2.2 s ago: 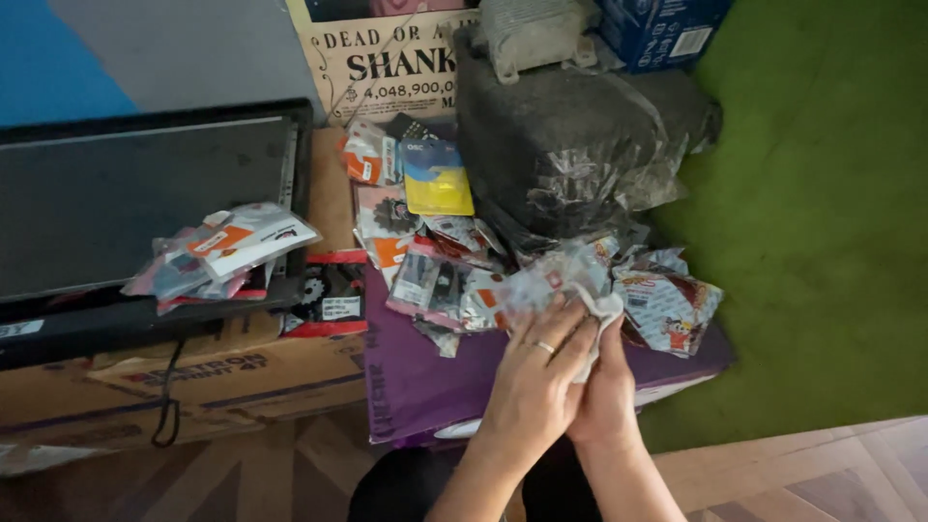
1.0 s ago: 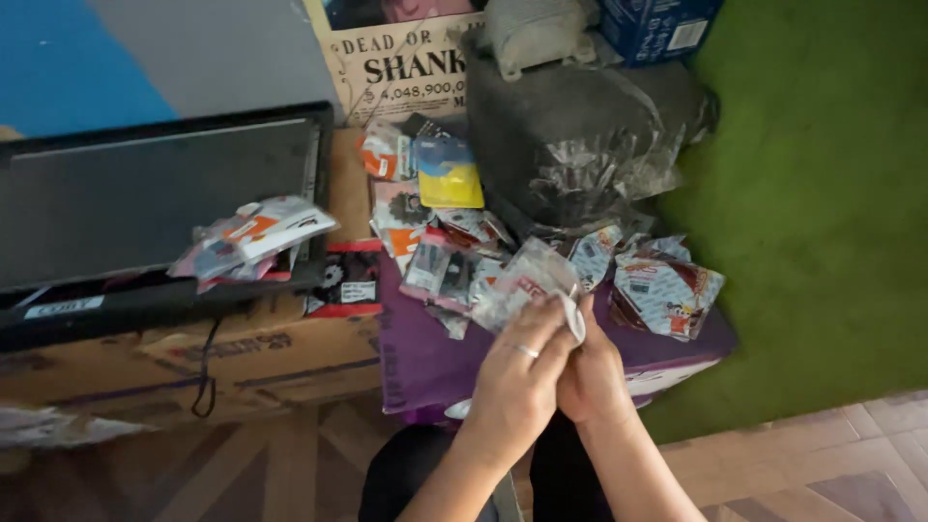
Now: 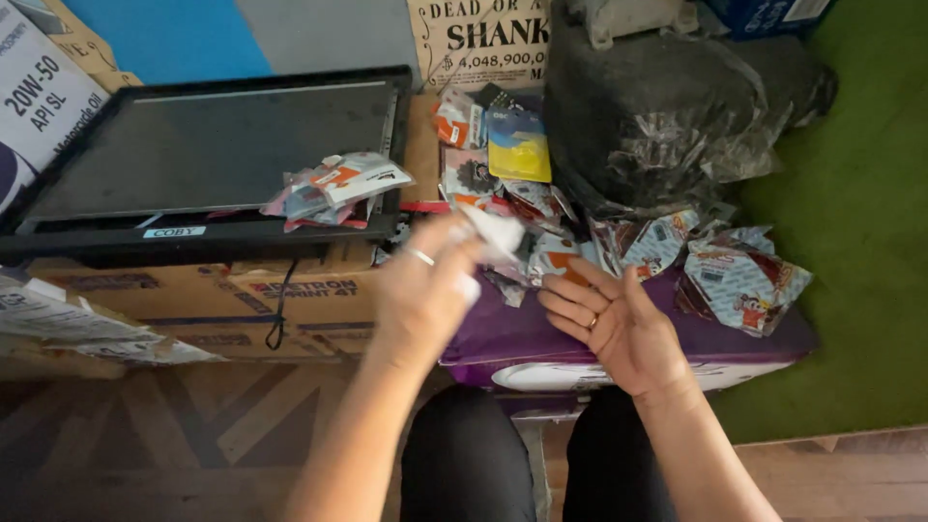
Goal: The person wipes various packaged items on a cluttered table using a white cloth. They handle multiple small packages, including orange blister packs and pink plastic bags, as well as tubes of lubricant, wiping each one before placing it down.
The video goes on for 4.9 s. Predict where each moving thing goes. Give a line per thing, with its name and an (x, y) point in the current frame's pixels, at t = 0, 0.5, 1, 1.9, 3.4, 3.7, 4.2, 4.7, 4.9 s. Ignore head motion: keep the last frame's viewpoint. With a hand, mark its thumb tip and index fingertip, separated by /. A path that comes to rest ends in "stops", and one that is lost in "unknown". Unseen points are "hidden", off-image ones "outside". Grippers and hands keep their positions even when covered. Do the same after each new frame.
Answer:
white cloth: (486, 246) (330, 250) (443, 247) (526, 229) (507, 334) (491, 308) (490, 311) (557, 276) (588, 260)
clear plastic packet with dark red part: (500, 244) (348, 178) (329, 186) stops
red-edged black sprocket packet with pink back: (492, 236) (492, 236) (503, 241) (558, 262) (532, 263) (469, 233) (463, 235) (500, 226) (565, 232)
left hand: (469, 252)/(475, 240) (319, 192)/(326, 185) (425, 239)/(434, 216) (524, 274)/(528, 235) (520, 271)/(505, 254) (457, 259)/(444, 255) (450, 260)/(439, 256) (511, 244)/(495, 234) (590, 277)/(583, 247)
right hand: (639, 270)/(573, 262) (590, 282)/(570, 263) (496, 276)/(500, 258) (581, 263)/(573, 258) (550, 281)/(546, 265) (539, 278)/(546, 248) (518, 255)/(554, 246) (576, 250)/(554, 215) (622, 248)/(591, 224)

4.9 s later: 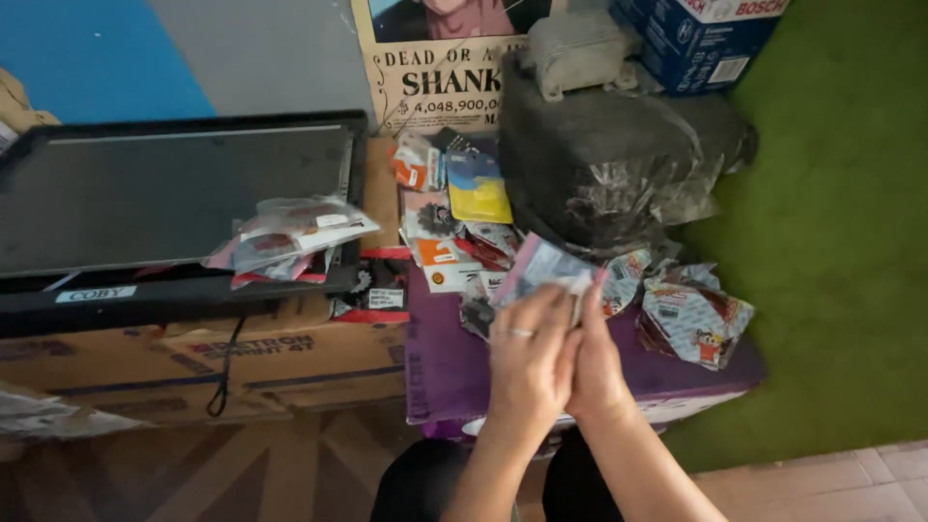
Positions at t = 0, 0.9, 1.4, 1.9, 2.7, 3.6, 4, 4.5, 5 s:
white cloth: (574, 307) (523, 284) (501, 367) (486, 395) (238, 332) (444, 284) (555, 278) (532, 273) (578, 285)
red-edged black sprocket packet with pink back: (550, 278) (550, 324) (532, 310) (533, 292) (265, 230) (284, 221) stops
orange and white sprocket packet: (546, 310) (546, 310) (546, 310) (546, 310) (546, 310) (542, 272) (583, 302) (567, 314) (556, 288)
left hand: (576, 324)/(569, 294) (521, 313)/(517, 282) (519, 322)/(497, 303) (497, 328)/(494, 319) (241, 255)/(204, 266) (448, 283)/(421, 256) (567, 314)/(555, 275) (525, 311)/(536, 278) (544, 327)/(570, 286)
right hand: (602, 292)/(569, 266) (573, 317)/(539, 312) (552, 324)/(550, 315) (560, 317)/(557, 306) (545, 350)/(554, 337) (562, 277)/(561, 285) (589, 289)/(579, 287) (570, 307)/(559, 303) (596, 300)/(582, 294)

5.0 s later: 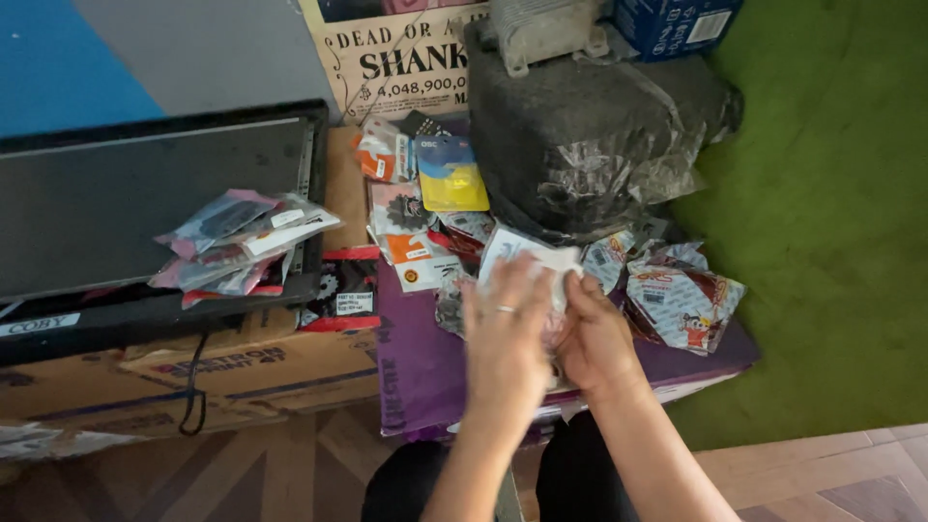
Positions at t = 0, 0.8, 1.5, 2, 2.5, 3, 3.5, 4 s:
white cloth: (551, 267) (523, 266) (533, 264) (470, 317) (482, 353) (436, 321) (280, 357) (292, 355)
orange and white sprocket packet: (522, 276) (528, 292) (546, 306) (556, 283) (559, 293) (512, 301) (464, 283) (318, 309)
left hand: (518, 313)/(542, 268) (516, 304)/(526, 277) (513, 309)/(522, 263) (453, 310)/(461, 278) (482, 335)/(482, 316) (426, 327)/(432, 317) (256, 360)/(253, 344) (273, 364)/(268, 336)
right hand: (575, 279)/(561, 273) (581, 279)/(524, 266) (573, 274)/(535, 281) (622, 270)/(569, 267) (599, 279)/(587, 274) (535, 294)/(544, 272) (501, 261)/(506, 258) (377, 303)/(398, 281)

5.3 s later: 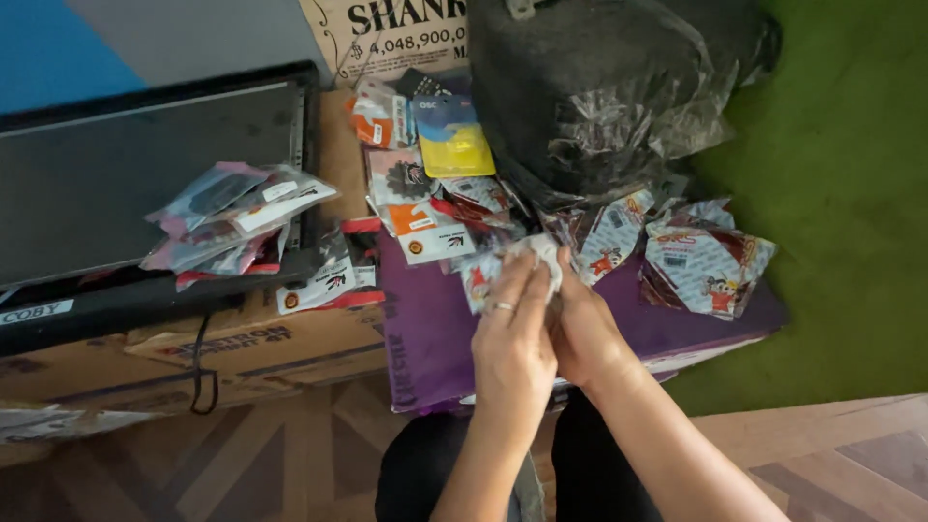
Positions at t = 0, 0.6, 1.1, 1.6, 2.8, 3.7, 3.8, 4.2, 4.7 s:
white cloth: (542, 261) (526, 284) (528, 290) (476, 278) (556, 269) (332, 342) (335, 342) (416, 316) (479, 327)
small clear packet with cartoon label: (490, 276) (505, 257) (488, 262) (507, 301) (541, 246) (349, 231) stops
patterned gasket packet with cartoon label: (705, 270) (705, 270) (705, 270) (705, 270) (705, 270) (705, 270) (705, 270) (705, 270) (686, 254)
left hand: (535, 297)/(548, 265) (500, 308)/(521, 282) (504, 308)/(526, 275) (498, 301)/(497, 306) (547, 285)/(567, 273) (325, 337)/(302, 306) (327, 334)/(306, 303) (412, 303)/(405, 274) (493, 377)/(477, 317)
right hand: (576, 257)/(527, 271) (554, 273)/(536, 254) (553, 264)/(511, 277) (534, 322)/(521, 266) (597, 239)/(555, 260) (348, 264)/(356, 212) (351, 264)/(360, 214) (480, 284)/(484, 246) (648, 276)/(692, 211)

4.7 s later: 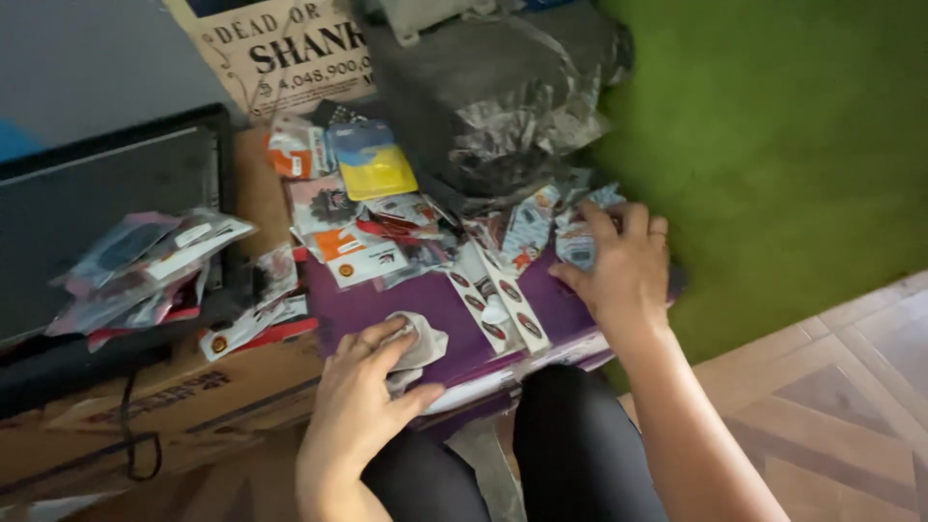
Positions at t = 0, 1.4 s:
white cloth: (415, 345) (465, 283)
patterned gasket packet with cartoon label: (587, 244) (432, 286)
left hand: (435, 391)/(412, 336) (465, 325)/(468, 285)
right hand: (562, 269)/(587, 205) (492, 277)/(481, 270)

